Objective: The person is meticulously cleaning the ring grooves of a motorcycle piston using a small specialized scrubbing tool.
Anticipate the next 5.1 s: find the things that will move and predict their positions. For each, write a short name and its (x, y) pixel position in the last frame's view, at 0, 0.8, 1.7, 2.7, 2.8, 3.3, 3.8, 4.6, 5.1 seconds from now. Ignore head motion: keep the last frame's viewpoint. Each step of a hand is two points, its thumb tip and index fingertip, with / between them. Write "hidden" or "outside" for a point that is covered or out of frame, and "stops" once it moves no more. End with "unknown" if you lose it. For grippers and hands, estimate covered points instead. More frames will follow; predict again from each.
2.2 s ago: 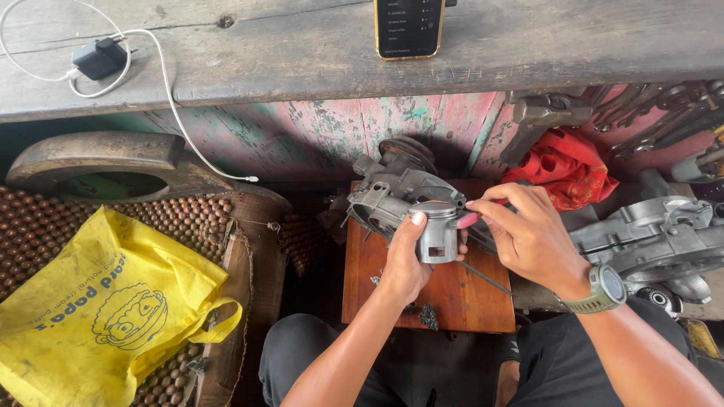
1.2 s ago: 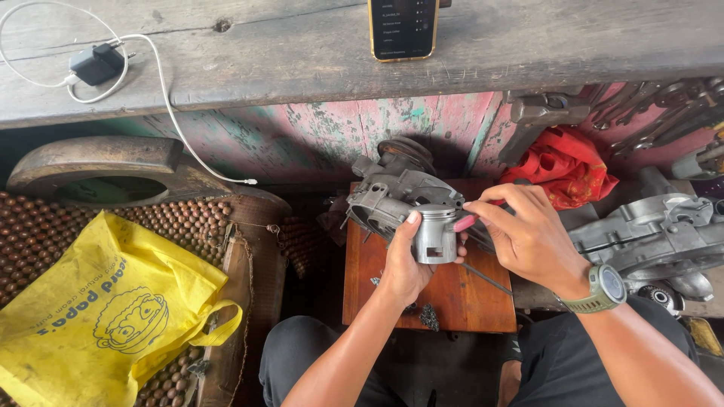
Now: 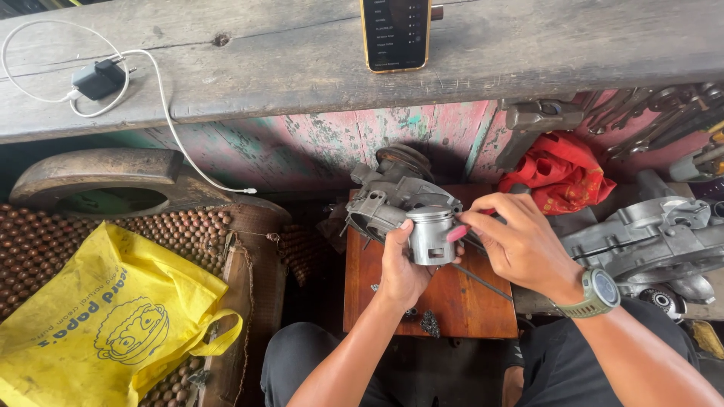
left hand: (405, 217)/(451, 219) (415, 221)/(447, 215) (423, 219)/(445, 217) (424, 224)/(438, 210) (420, 226)/(439, 212) (418, 224)/(442, 218) (416, 222)/(453, 223) (422, 225)/(453, 226) (425, 223)/(445, 219)

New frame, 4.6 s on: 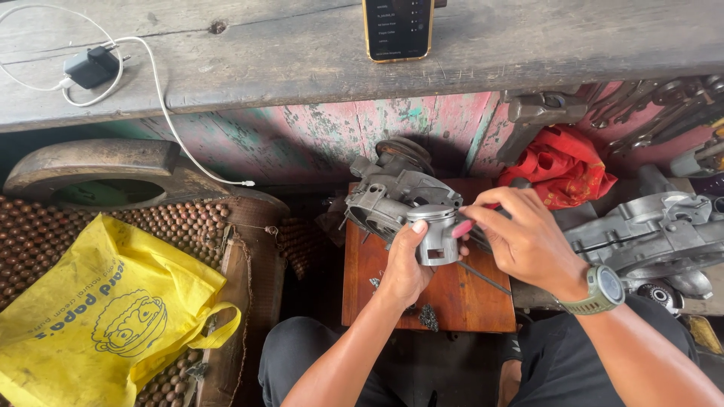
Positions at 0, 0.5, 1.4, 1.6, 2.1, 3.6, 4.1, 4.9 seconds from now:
left hand: (422, 219)/(454, 221) (426, 218)/(446, 214) (420, 217)/(452, 218) (420, 218)/(455, 220) (422, 219)/(454, 219) (416, 218)/(434, 189) stops

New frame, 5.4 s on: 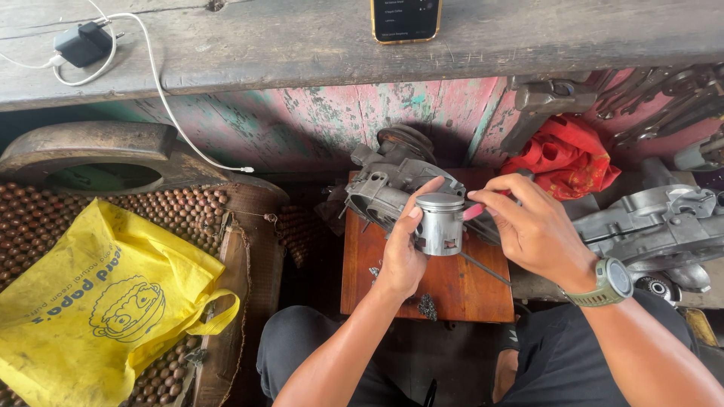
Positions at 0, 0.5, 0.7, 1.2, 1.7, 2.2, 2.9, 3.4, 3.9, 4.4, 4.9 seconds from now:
small pink scrubbing tool: (477, 208) (478, 209) (477, 212) (479, 207) (475, 212) (479, 206) (480, 209) (473, 219) (474, 215) (470, 220) (467, 220)
right hand: (490, 204)/(476, 198) (491, 203)/(475, 197) (488, 206)/(473, 200) (491, 201)/(477, 195) (485, 206)/(472, 202) (491, 201)/(477, 196) (504, 199)/(480, 193) (495, 207)/(472, 203) (498, 202)/(474, 196) (484, 208)/(473, 206) (484, 209)/(469, 206)

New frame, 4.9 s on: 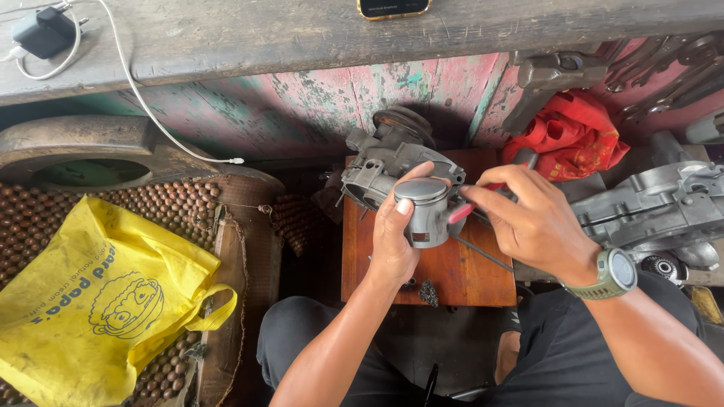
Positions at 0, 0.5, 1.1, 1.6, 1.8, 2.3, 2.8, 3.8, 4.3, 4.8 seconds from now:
silver metal piston: (424, 213) (428, 212) (426, 213) (427, 213) (428, 213) (430, 219) (435, 234) (442, 206) (460, 226) (462, 235)
small pink scrubbing tool: (466, 210) (468, 206) (462, 213) (469, 201) (463, 210) (470, 210) (472, 229) (484, 200) (504, 217) (510, 221)
left hand: (409, 204)/(430, 164) (412, 201)/(429, 161) (403, 204)/(427, 165) (406, 205)/(430, 165) (407, 204)/(431, 165) (411, 211)/(435, 171) (415, 227)/(438, 188) (430, 191)/(454, 162) (448, 217)/(471, 179) (450, 220)/(473, 184)
right hand: (484, 198)/(468, 195) (484, 196)/(469, 192) (476, 203)/(464, 202) (484, 192)/(470, 189) (478, 200)/(465, 198) (486, 201)/(471, 197) (490, 221)/(475, 216) (514, 191)/(495, 186) (524, 212)/(507, 202) (535, 213)/(513, 206)

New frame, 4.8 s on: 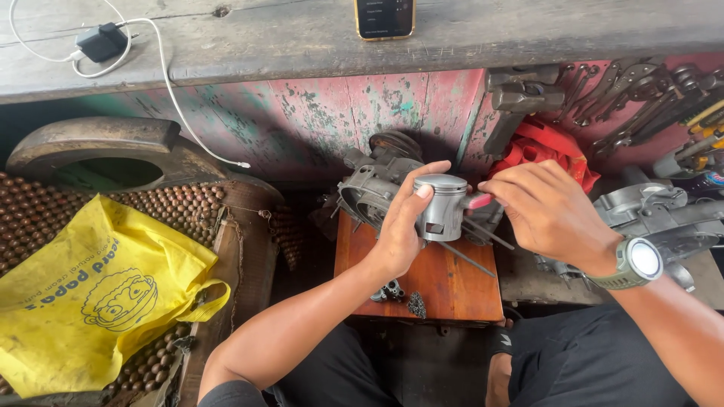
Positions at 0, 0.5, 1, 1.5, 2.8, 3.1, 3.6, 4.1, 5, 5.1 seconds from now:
silver metal piston: (440, 207) (437, 222) stops
small pink scrubbing tool: (483, 200) (480, 216) (484, 206) (476, 209) (476, 209) (475, 212) (475, 211) (481, 200) (476, 206) (473, 213)
left hand: (428, 188)/(450, 166) (425, 203)/(447, 179) (428, 204)/(448, 178) (423, 198)/(446, 176) (422, 199)/(446, 177) (423, 200)/(447, 178) (420, 203)/(445, 179) (417, 202)/(446, 178) (421, 200)/(448, 181) (421, 200)/(450, 184)
right hand: (504, 192)/(485, 186) (499, 206)/(480, 199) (509, 197)/(487, 190) (500, 198)/(476, 190) (500, 196)/(472, 182) (500, 198)/(471, 185) (499, 198)/(471, 185) (510, 189)/(479, 174) (503, 197)/(471, 179) (495, 203)/(466, 184)

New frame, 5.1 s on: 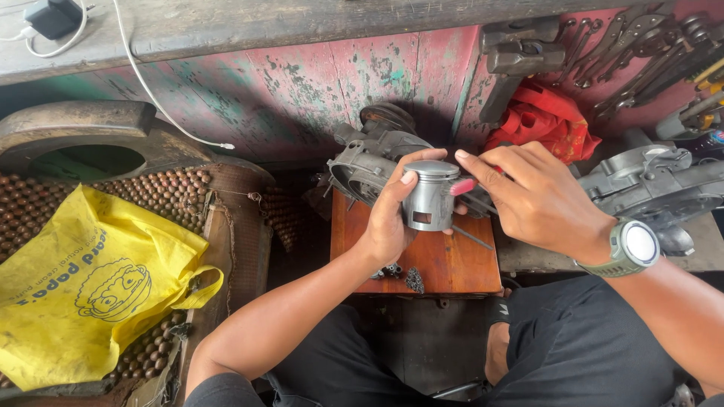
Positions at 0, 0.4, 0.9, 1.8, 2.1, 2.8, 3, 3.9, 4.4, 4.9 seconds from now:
small pink scrubbing tool: (468, 185) (470, 186) (474, 181) (480, 169) (481, 171) (481, 177) (480, 178) (478, 187) (480, 181) (475, 190)
left hand: (413, 174)/(444, 155) (413, 176)/(442, 154) (424, 195)/(440, 150) (431, 187)/(430, 140) (435, 191)/(429, 139) (432, 190)/(437, 141) (436, 193)/(437, 142) (422, 196)/(434, 143) stops
right hand: (492, 173)/(461, 154) (492, 172)/(461, 158) (500, 167)/(466, 151) (510, 158)/(475, 142) (507, 159)/(475, 145) (506, 167)/(472, 153) (507, 173)/(471, 155) (496, 172)/(477, 165) (501, 166)/(480, 159) (491, 178)/(472, 165)

